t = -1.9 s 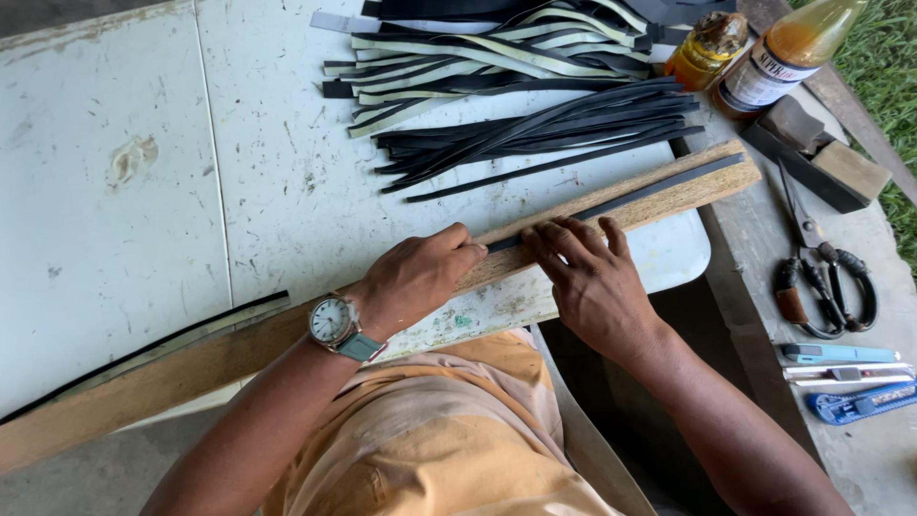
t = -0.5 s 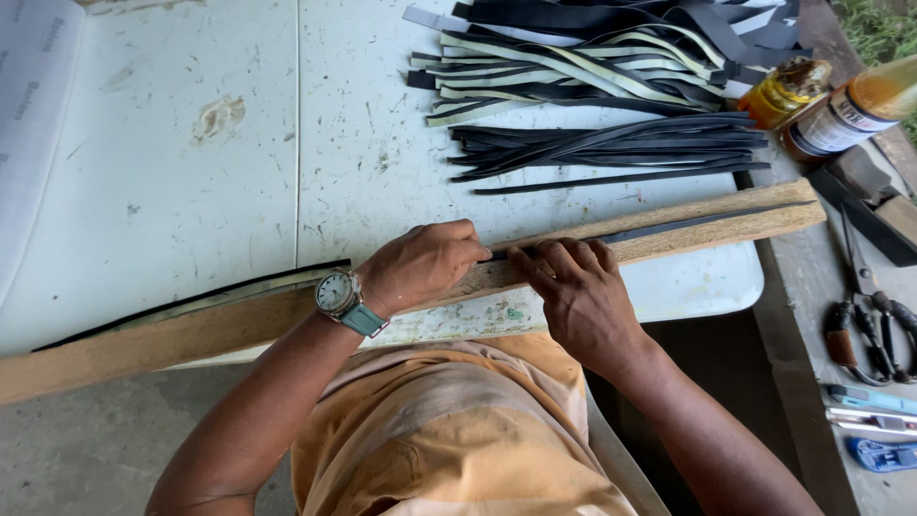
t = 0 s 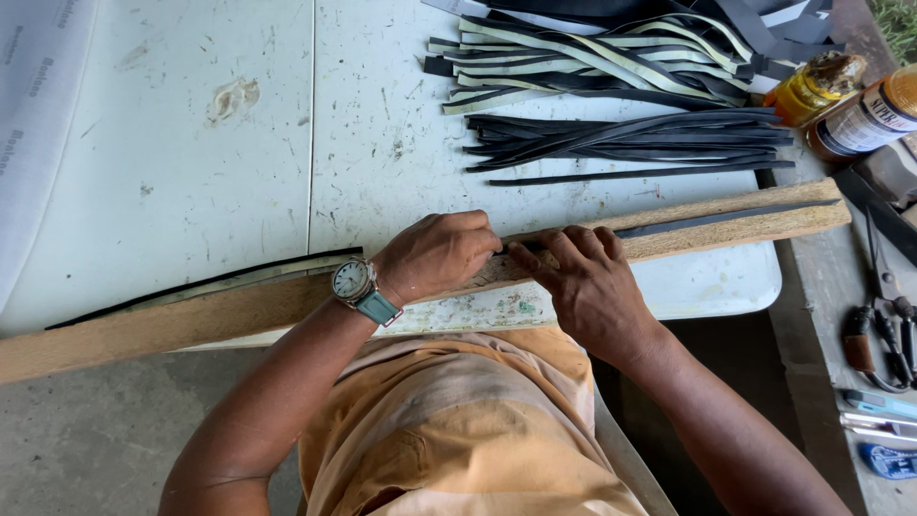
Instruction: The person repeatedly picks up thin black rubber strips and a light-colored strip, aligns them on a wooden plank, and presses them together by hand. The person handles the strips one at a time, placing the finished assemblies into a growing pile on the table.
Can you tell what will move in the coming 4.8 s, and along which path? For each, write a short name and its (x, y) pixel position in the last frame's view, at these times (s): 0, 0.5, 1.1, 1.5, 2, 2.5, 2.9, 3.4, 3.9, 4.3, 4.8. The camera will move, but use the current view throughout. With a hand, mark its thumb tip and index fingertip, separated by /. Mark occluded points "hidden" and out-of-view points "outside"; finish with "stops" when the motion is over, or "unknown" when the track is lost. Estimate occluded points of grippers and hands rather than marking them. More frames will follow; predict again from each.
thin black rubber strip: (662, 226) (677, 221) (651, 226) (637, 220) (647, 222) (645, 229) (633, 230) (647, 144) hidden hidden hidden
black and pale green rubber strip: (203, 284) (203, 284) (203, 284) (203, 284) (203, 284) (203, 284) (203, 284) (203, 284) (203, 284) (216, 284) (299, 213)
left hand: (489, 255)/(493, 251) (499, 298)/(509, 229) (477, 305)/(481, 239) (477, 298)/(483, 238) (497, 268)/(486, 253) (497, 258)/(488, 252) (489, 261)/(483, 250) (472, 161)/(471, 165) (334, 175)/(330, 178) (270, 284)/(265, 183) (372, 207)/(369, 175)
right hand: (555, 272)/(512, 243) (539, 284)/(517, 243) (711, 267)/(680, 213) (817, 244)/(812, 178) (822, 231)/(841, 183) (808, 215)/(813, 191) (811, 216)/(813, 197) (837, 140)/(831, 131) (628, 164)/(625, 145) (367, 250)/(362, 217) (408, 168)/(405, 162)

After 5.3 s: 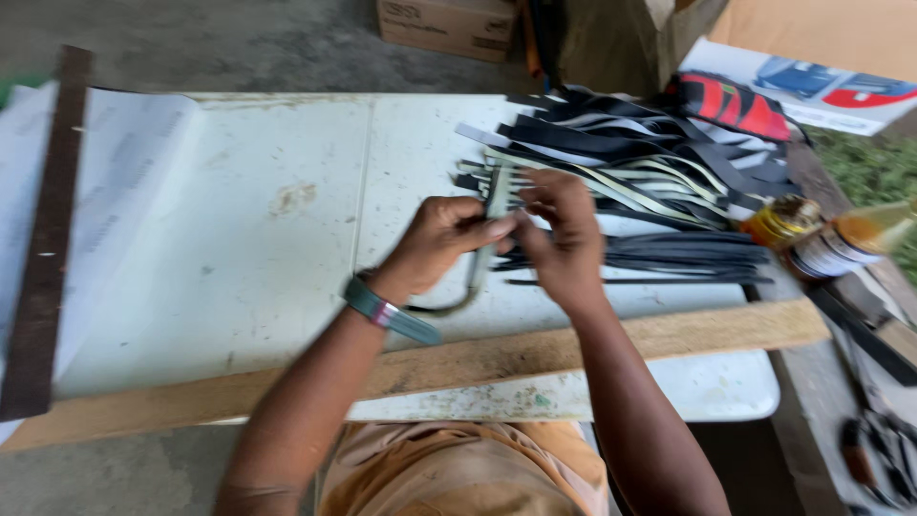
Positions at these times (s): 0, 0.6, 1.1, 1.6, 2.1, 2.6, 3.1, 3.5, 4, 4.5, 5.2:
black and pale green rubber strip: (470, 294) (491, 330) (494, 372) (482, 369) (465, 364) (465, 367) (470, 359) (478, 362) (495, 356) (503, 355) (524, 354)
left hand: (503, 227)/(514, 223) (396, 307)/(400, 300) (379, 384)/(369, 375) (645, 350)/(649, 331) (629, 347)/(640, 344) (629, 354)/(626, 349) (599, 346)/(610, 340) (597, 345)/(597, 345) (578, 346)/(583, 346) (546, 347)/(554, 346) (522, 352)/(526, 348)
right hand: (517, 213)/(524, 172) (642, 370)/(614, 345) (662, 353)/(648, 342) (685, 347)/(673, 329) (675, 354)/(669, 341) (685, 353)/(681, 337) (672, 385)/(653, 334) (647, 384)/(632, 337) (638, 388)/(619, 340) (616, 389)/(596, 338) (587, 382)/(572, 337)

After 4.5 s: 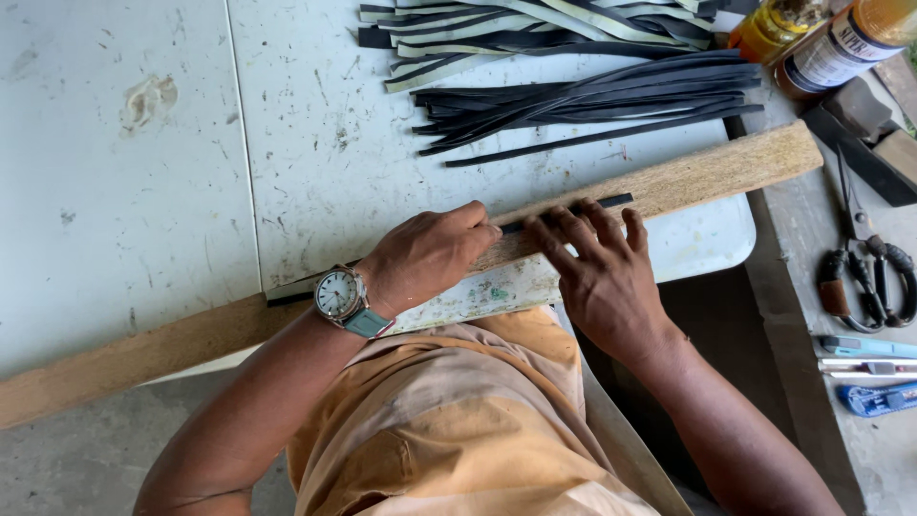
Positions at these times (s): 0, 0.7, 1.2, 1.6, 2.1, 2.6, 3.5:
black and pale green rubber strip: (447, 247) (464, 241) (467, 231) (459, 253) (596, 210) (591, 212) (607, 202)
left hand: (473, 244)/(483, 240) (445, 258)/(450, 251) (445, 255)/(447, 255) (420, 277)/(443, 259) (570, 220)/(573, 223) (543, 237)/(550, 235) (508, 245)/(522, 233)
right hand: (567, 271)/(535, 218) (530, 273)/(503, 224) (524, 268)/(479, 226) (615, 222)/(602, 197) (725, 208)/(713, 185) (632, 259)/(599, 206) (588, 273)/(562, 215)

